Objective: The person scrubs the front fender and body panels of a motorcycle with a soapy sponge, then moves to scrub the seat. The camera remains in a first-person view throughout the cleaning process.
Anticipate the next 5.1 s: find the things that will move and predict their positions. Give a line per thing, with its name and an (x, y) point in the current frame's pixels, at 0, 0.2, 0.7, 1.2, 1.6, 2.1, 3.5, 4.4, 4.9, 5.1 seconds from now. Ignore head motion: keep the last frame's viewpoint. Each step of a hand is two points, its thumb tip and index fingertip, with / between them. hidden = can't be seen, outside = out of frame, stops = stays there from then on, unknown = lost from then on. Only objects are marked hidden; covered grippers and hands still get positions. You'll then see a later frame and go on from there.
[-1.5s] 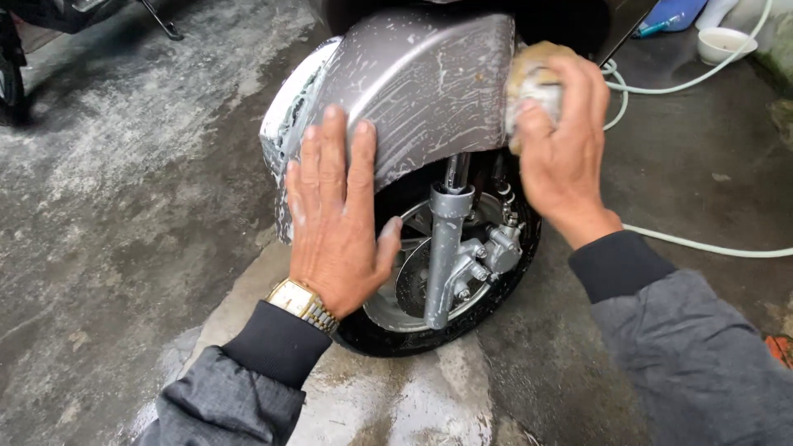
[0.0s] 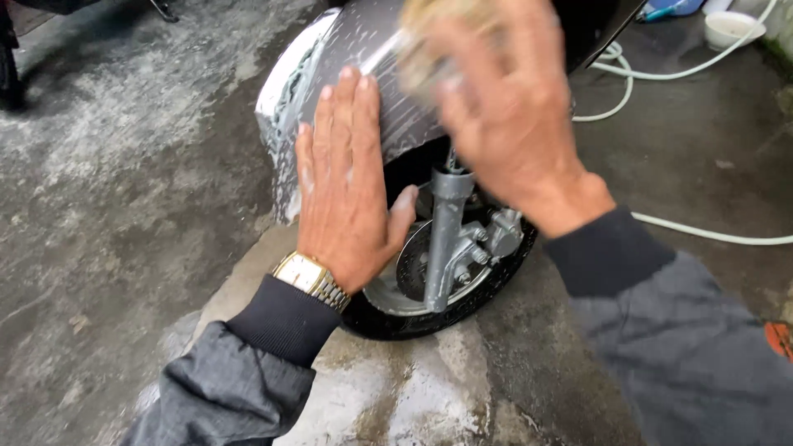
yellowish soapy sponge cloth: (449, 43) (409, 64) (410, 99) (317, 122) (310, 129) (290, 140) (323, 118) (287, 128) (410, 52) (481, 33)
left hand: (411, 187)/(364, 85) (422, 164)/(351, 51) (423, 142)/(360, 42) (339, 137)/(299, 99) (330, 139)/(279, 120) (305, 123)/(277, 108) (315, 104)/(298, 88) (283, 89)/(277, 83) (412, 73)/outside (369, 93)/(310, 6)
right hand: (452, 77)/(441, 45) (444, 103)/(405, 47) (413, 134)/(431, 36) (445, 115)/(493, 3) (453, 117)/(482, 12) (433, 166)/outside (429, 163)/outside (418, 168)/(449, 5) (399, 119)/(411, 10) (461, 83)/outside

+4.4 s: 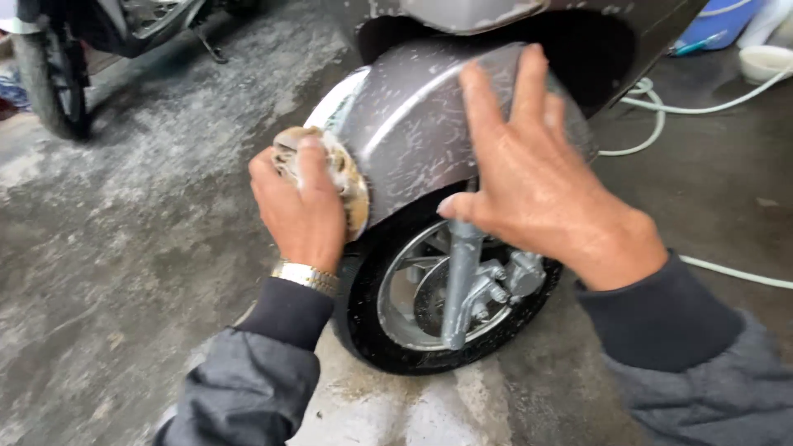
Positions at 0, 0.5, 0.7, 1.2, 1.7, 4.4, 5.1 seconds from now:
yellowish soapy sponge cloth: (322, 176) (436, 115) (503, 95) (560, 116) (575, 121) outside hidden
left hand: (320, 142)/(315, 136) (437, 139)/(419, 63) (397, 153)/(348, 80) (380, 185)/(349, 142) (382, 185)/(352, 142) unknown
right hand: (443, 214)/(474, 68) (425, 171)/(438, 78) (484, 140)/(528, 63) (559, 147)/(581, 62) (574, 134)/(573, 87) outside unknown

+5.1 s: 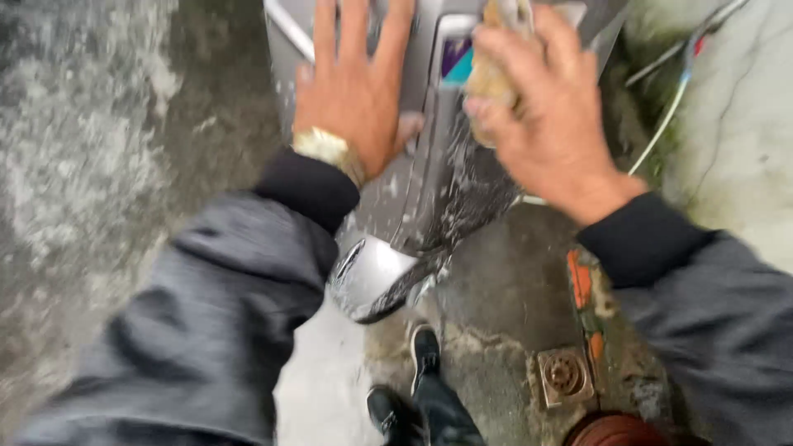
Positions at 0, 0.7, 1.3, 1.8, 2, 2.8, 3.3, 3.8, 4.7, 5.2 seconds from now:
yellowish soapy sponge cloth: (498, 68) hidden hidden hidden hidden hidden outside outside outside outside
left hand: (420, 139)/(405, 12) outside outside unknown

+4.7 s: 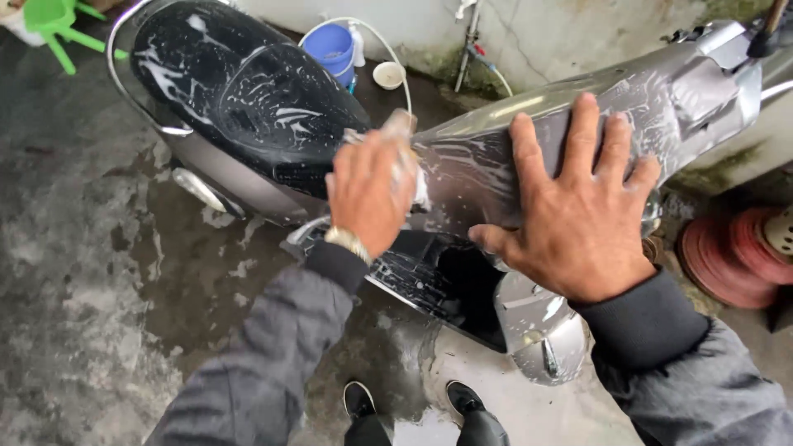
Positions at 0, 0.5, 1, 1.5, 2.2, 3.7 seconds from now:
yellowish soapy sponge cloth: (394, 155) (346, 146) (335, 153) (310, 162) (292, 150) (293, 99)
left hand: (397, 166)/(392, 140) (355, 156)/(342, 138) (341, 159)/(329, 151) (323, 172)/(314, 158) (287, 159)/(296, 150) (205, 115)/(217, 51)
right hand: (474, 237)/(526, 116) (461, 231)/(520, 108) (450, 205)/(515, 107) (357, 213)/(379, 136) (314, 171)/(375, 132) (263, 105)/(292, 91)

